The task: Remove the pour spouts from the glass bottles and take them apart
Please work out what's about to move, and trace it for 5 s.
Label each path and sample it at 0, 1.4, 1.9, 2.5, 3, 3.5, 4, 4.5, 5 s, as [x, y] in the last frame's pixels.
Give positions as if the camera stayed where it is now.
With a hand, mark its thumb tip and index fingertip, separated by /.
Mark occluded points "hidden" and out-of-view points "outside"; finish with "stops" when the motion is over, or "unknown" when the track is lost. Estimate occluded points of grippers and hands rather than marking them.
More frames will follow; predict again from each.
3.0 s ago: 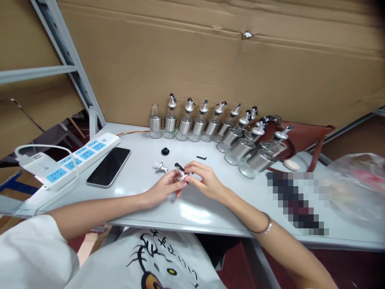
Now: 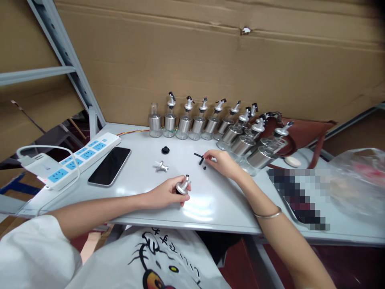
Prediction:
silver metal pour spout: [183, 187] [183, 188] [183, 188] [178, 181] [179, 180] [179, 175] stops
black rubber stopper: [178, 191] [179, 192] [178, 192] [172, 185] stops
tiny black spout cap: [188, 176] [188, 176] [188, 176] [187, 175] [195, 171] [201, 167] [207, 164] [207, 167] hidden
left hand: [190, 198]/[188, 191] [191, 199]/[188, 192] [190, 199]/[188, 192] [190, 195]/[182, 183] [189, 191]/[184, 185] [188, 180]/[185, 183] [187, 177]/[184, 184] [187, 178]/[184, 184] [186, 174]/[183, 184]
right hand: [208, 160]/[203, 159] [206, 159]/[201, 161] [205, 161]/[201, 163] [194, 168]/[191, 165] [188, 179]/[185, 183] [196, 166]/[192, 168] [210, 163]/[206, 165] [211, 168]/[207, 169] [201, 168]/[203, 168]

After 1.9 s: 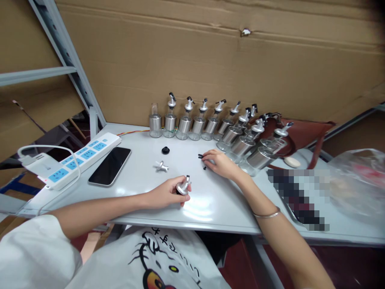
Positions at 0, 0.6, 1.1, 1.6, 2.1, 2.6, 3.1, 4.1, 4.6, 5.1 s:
silver metal pour spout: [183, 188] [178, 181] [179, 180] [180, 175] [180, 174] [180, 174] [181, 173] [185, 172] [182, 179] [182, 179]
black rubber stopper: [179, 192] [172, 185] [173, 185] [174, 186] [175, 185] [175, 185] [175, 184] [180, 169] [178, 176] [179, 177]
tiny black spout cap: [188, 177] [187, 176] [195, 171] [201, 167] [207, 164] [207, 168] hidden hidden [207, 168] [207, 168]
left hand: [191, 199]/[188, 192] [190, 195]/[182, 183] [189, 191]/[184, 185] [188, 180]/[185, 183] [187, 177]/[184, 184] [188, 178]/[184, 184] [187, 174]/[183, 184] [184, 173]/[182, 169] [178, 178]/[179, 179] [180, 175]/[171, 179]
right hand: [205, 161]/[201, 163] [195, 168]/[191, 165] [188, 179]/[185, 183] [196, 166]/[192, 168] [210, 163]/[206, 165] [211, 168]/[207, 169] [201, 168]/[203, 168] [188, 177]/[188, 177] [181, 182]/[187, 184] [184, 183]/[191, 183]

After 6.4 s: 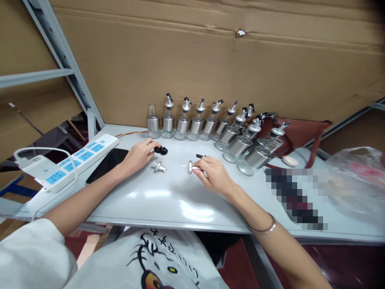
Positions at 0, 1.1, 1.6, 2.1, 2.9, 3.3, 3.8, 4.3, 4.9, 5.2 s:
silver metal pour spout: [191, 168] [184, 175] [177, 171] [162, 166] [161, 167] [160, 165] [157, 163] stops
silver metal pour spout: [159, 168] [164, 175] [169, 177] [161, 170] [161, 169] [159, 169] stops
silver metal pour spout: [255, 126] [255, 126] [255, 126] [255, 126] [255, 126] [255, 126] [256, 125] [225, 148] [199, 175] [200, 174]
glass bottle with steel sleeve: [239, 146] [239, 146] [239, 146] [239, 146] [239, 146] [239, 146] [236, 148] [196, 171] [184, 193] [185, 196]
black plastic spout lever: hidden hidden hidden hidden [260, 119] [261, 119] [261, 118] [234, 144] [207, 169] [207, 166]
left hand: [154, 151]/[159, 149] [173, 189]/[176, 164] [173, 184]/[182, 170] [168, 169]/[167, 165] [170, 170]/[164, 167] [176, 178]/[177, 169] [184, 199]/[191, 199] [185, 209]/[183, 161] [185, 216]/[195, 189] [185, 220]/[194, 194]
right hand: [194, 169]/[194, 172] [189, 177]/[185, 175] [185, 187]/[176, 175] [186, 185]/[178, 177] [185, 183]/[178, 177] [254, 133]/[282, 118] [249, 126]/[256, 122] [222, 154]/[226, 141] [194, 187]/[187, 170] [198, 184]/[190, 167]

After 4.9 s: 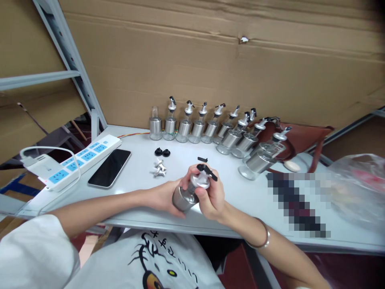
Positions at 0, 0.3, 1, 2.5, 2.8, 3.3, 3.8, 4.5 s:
silver metal pour spout: [202, 178] [202, 177] [204, 170] hidden hidden [250, 133] [185, 171] [180, 189]
glass bottle with steel sleeve: [186, 196] [187, 198] [189, 198] hidden hidden [240, 152] stops
black plastic spout lever: [210, 173] [210, 169] [211, 158] hidden hidden hidden [183, 165] [183, 184]
black rubber stopper: hidden hidden [201, 181] hidden hidden hidden [189, 175] [176, 195]
left hand: [186, 219]/[197, 192] [186, 223]/[195, 197] [186, 226]/[197, 195] [189, 199]/[191, 179] [188, 198]/[191, 181] [187, 197]/[192, 181] [189, 191]/[184, 179] [186, 207]/[174, 196]
right hand: [196, 190]/[190, 173] [200, 187]/[193, 170] [214, 178]/[195, 171] unknown

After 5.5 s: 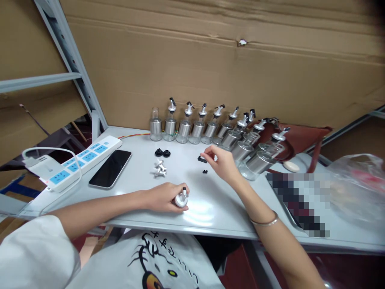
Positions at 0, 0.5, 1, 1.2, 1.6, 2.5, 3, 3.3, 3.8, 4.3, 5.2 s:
silver metal pour spout: [181, 199] [181, 200] [182, 201] [182, 201] [182, 201] [182, 201] [182, 201] [181, 196] [176, 187] [180, 185] [180, 184]
black plastic spout lever: [203, 155] [207, 162] [202, 165] stops
tiny black spout cap: [184, 189] [185, 191] [186, 192] [186, 192] [186, 192] [187, 193] [186, 192] [182, 184] hidden hidden [211, 172]
left hand: [186, 209]/[185, 199] [186, 211]/[186, 200] [186, 211]/[187, 200] [186, 211]/[187, 200] [186, 211]/[187, 200] [185, 209]/[188, 200] [186, 210]/[187, 200] [188, 211]/[185, 201] [187, 201]/[184, 192] [188, 198]/[186, 192] [188, 195]/[187, 188]
right hand: [202, 155]/[204, 159] [210, 160]/[205, 160] [209, 162]/[203, 163] [209, 162]/[202, 163] [208, 162]/[203, 162] [213, 162]/[204, 167] [211, 161]/[205, 166] [196, 162]/[190, 154] [185, 180]/[179, 179] [187, 177]/[191, 184] [215, 169]/[210, 174]

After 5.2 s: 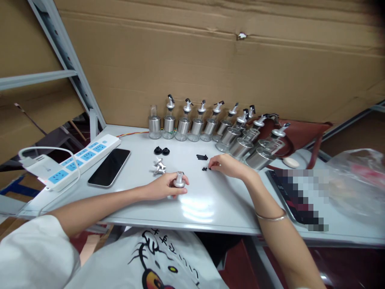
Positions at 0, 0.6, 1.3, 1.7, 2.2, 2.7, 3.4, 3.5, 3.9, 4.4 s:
silver metal pour spout: [179, 181] [180, 180] [185, 189] [183, 187] [177, 182] [177, 174] [178, 177] [178, 175] [189, 155] [188, 158]
black rubber stopper: hidden hidden [181, 192] [177, 186] [174, 181] [172, 174] [173, 176] [173, 174] [151, 150] [152, 150]
left hand: [187, 192]/[186, 186] [186, 190]/[186, 183] [184, 196]/[181, 187] [180, 195]/[173, 187] [173, 179]/[164, 184] [171, 169]/[160, 176] [170, 170]/[157, 177] [167, 167]/[155, 174] [153, 150]/[148, 149] [149, 150]/[152, 149]
right hand: [214, 167]/[210, 171] [206, 158]/[206, 161] [187, 186]/[198, 197] [183, 187]/[188, 196] [177, 186]/[183, 193] [176, 181]/[181, 184] [181, 174]/[188, 190] [184, 169]/[191, 187] [193, 155]/[191, 164] [191, 158]/[189, 167]

